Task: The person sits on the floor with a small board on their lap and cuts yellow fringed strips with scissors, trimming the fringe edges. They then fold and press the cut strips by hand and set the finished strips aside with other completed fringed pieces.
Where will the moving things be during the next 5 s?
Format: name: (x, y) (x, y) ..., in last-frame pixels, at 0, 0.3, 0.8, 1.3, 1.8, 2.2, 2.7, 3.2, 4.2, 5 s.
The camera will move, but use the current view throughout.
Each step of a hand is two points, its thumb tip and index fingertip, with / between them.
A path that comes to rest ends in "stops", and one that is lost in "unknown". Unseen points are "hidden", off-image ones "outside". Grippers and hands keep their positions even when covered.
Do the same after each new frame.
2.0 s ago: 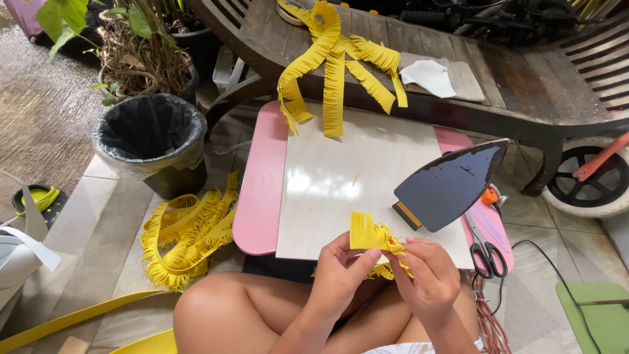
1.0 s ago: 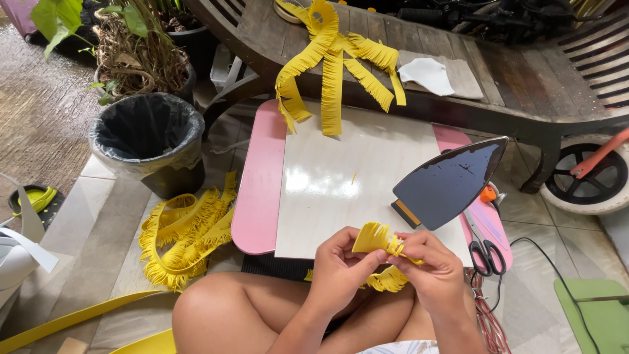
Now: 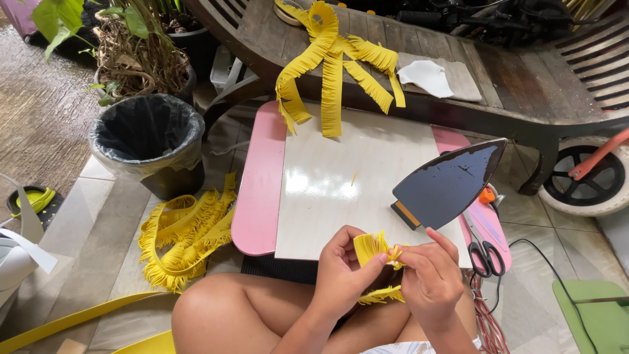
yellow fringed foam strip: (375, 251) (384, 254) (373, 246) (394, 294) (400, 309) (410, 303) (398, 292) (419, 299) (421, 293) (421, 287)
black-handled scissors: (481, 247) (481, 247) (481, 247) (481, 247) (481, 247) (481, 247) (482, 242) (502, 257) (452, 269) (448, 260)
left hand: (386, 259)/(371, 247) (377, 261)/(376, 250) (376, 253)/(368, 246) (376, 249)/(368, 241) (396, 254)/(398, 238) (400, 250)/(413, 255) (403, 221)/(402, 220) (402, 219)/(402, 220) (404, 217)/(404, 218) (405, 214)/(402, 218)
right hand: (405, 255)/(397, 257) (374, 277)/(379, 241) (383, 266)/(385, 263) (395, 260)/(390, 255) (410, 256)/(411, 253) (474, 284)/(477, 276) (486, 263)/(493, 248) (504, 277)/(511, 261) (467, 285)/(458, 273) (461, 273)/(451, 261)

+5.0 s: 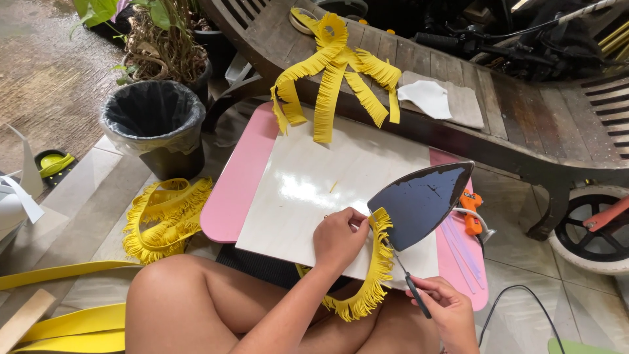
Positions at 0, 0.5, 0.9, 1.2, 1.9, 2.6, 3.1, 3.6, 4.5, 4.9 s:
black-handled scissors: (409, 279) (414, 282) (414, 281) (408, 279) (413, 278) (432, 298) (423, 283) (411, 280) (416, 278) (414, 275)
right hand: (418, 294)/(411, 281) (424, 299)/(417, 285) (430, 298)/(424, 288) (424, 296)/(416, 289) (428, 295)/(421, 288) (450, 317)/(444, 308) (441, 304)/(436, 297) (428, 297)/(421, 291) (432, 296)/(426, 290) (433, 293)/(428, 292)

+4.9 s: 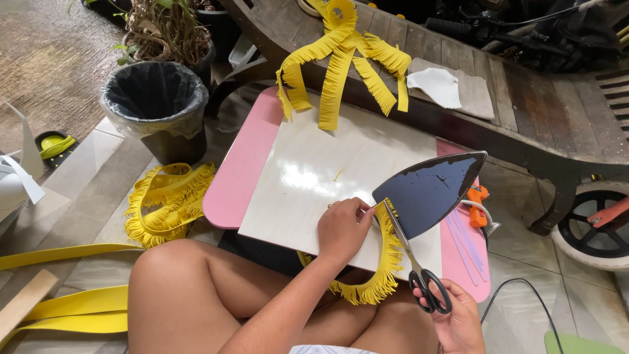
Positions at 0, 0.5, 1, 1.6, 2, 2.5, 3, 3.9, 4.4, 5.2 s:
yellow fringed foam strip: (378, 286) (378, 286) (378, 286) (378, 286) (379, 286) (379, 286) (379, 286) (372, 271) (350, 262) (258, 247)
black-handled scissors: (417, 267) (413, 265) (415, 265) (416, 264) (418, 264) (417, 264) (418, 265) (464, 273) (445, 262) (418, 245)
left hand: (368, 212)/(364, 215) (369, 211)/(364, 215) (369, 210)/(364, 214) (369, 210)/(365, 215) (368, 211)/(364, 215) (367, 211)/(365, 214) (368, 212)/(367, 214) (356, 221)/(349, 221) (344, 211)/(345, 211) (317, 231)/(319, 230)
right hand: (436, 286)/(430, 284) (432, 283)/(425, 281) (434, 283)/(427, 279) (435, 282)/(428, 278) (436, 282)/(429, 277) (437, 282)/(429, 278) (438, 283)/(432, 279) (466, 292)/(474, 289) (445, 271)/(450, 275) (328, 203)/(332, 231)

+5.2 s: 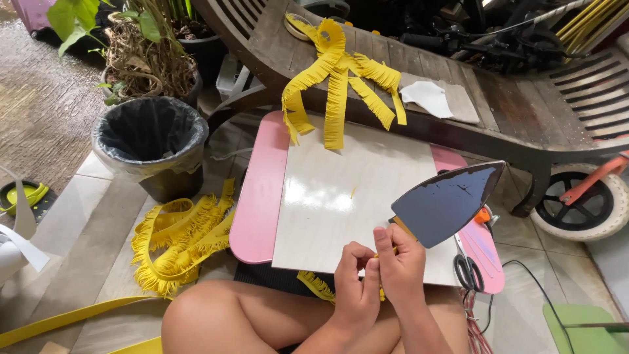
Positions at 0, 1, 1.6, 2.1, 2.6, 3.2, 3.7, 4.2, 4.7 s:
yellow fringed foam strip: (316, 285) (315, 279) (372, 284) (396, 317) (399, 321) (398, 310) (395, 322) (397, 297) (397, 311)
left hand: (376, 261)/(375, 259) (368, 246)/(360, 259) (365, 245)/(357, 240) (373, 259)/(378, 253) (386, 282)/(388, 246) (381, 264)/(382, 255) (382, 273)/(390, 243) (390, 268)/(389, 255) (384, 271)/(391, 260)
right hand: (379, 232)/(384, 257) (361, 243)/(370, 264) (370, 264)/(370, 240) (394, 270)/(393, 263) (404, 271)/(398, 257) (387, 274)/(388, 267) (397, 281)/(396, 279) (406, 274)/(409, 265) (404, 280)/(409, 272)

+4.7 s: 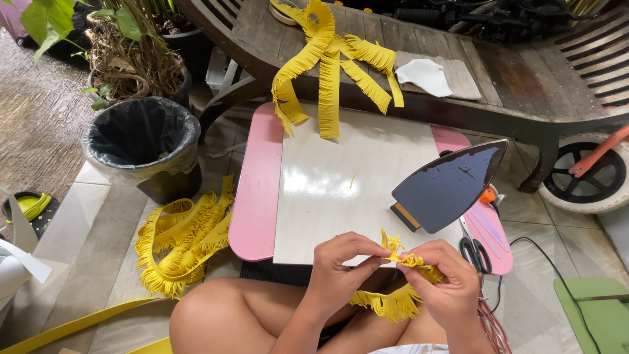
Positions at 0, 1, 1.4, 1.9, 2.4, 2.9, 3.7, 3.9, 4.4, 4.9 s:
yellow fringed foam strip: (396, 304) (396, 312) (400, 323) (390, 310) (387, 310) (383, 311) (382, 312) (385, 311) (403, 274) (344, 269)
left hand: (381, 264)/(387, 253) (379, 275)/(371, 269) (382, 282)/(390, 270) (381, 272)/(383, 258) (381, 265)/(378, 257) (376, 269)/(375, 266) (371, 267)/(366, 261) (376, 260)/(363, 245) (403, 278)/(397, 282) (345, 233)/(347, 240)
right hand: (403, 270)/(408, 262) (392, 281)/(397, 224) (397, 283)/(393, 269) (406, 272)/(395, 266) (395, 265)/(396, 257) (391, 273)/(389, 262) (386, 274)/(386, 258) (389, 269)/(390, 257) (407, 255)/(414, 234) (415, 254)/(404, 244)

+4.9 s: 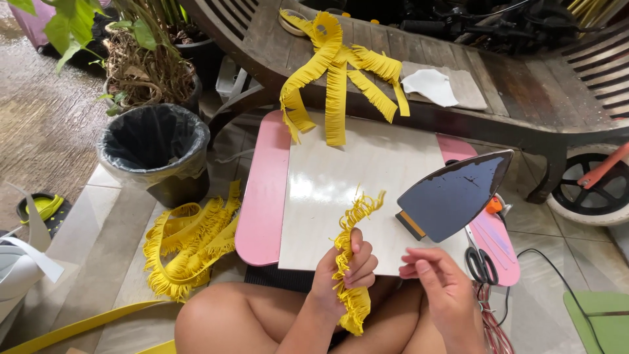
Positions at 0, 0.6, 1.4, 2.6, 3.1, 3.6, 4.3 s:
yellow fringed foam strip: (350, 277) (349, 281) (362, 281) (327, 255) (353, 250) (337, 291) (405, 262)
left hand: (351, 242)/(354, 248) (346, 260)/(353, 243) (338, 226)/(338, 221) (213, 212)/(213, 213) (246, 231)/(238, 228) (193, 324)/(191, 305) (401, 335)/(374, 276)
right hand: (421, 264)/(410, 253) (371, 301)/(365, 306) (380, 287)/(373, 291) (447, 285)/(438, 270) (500, 294)/(500, 282) (430, 251)/(448, 264) (418, 274)/(442, 274)

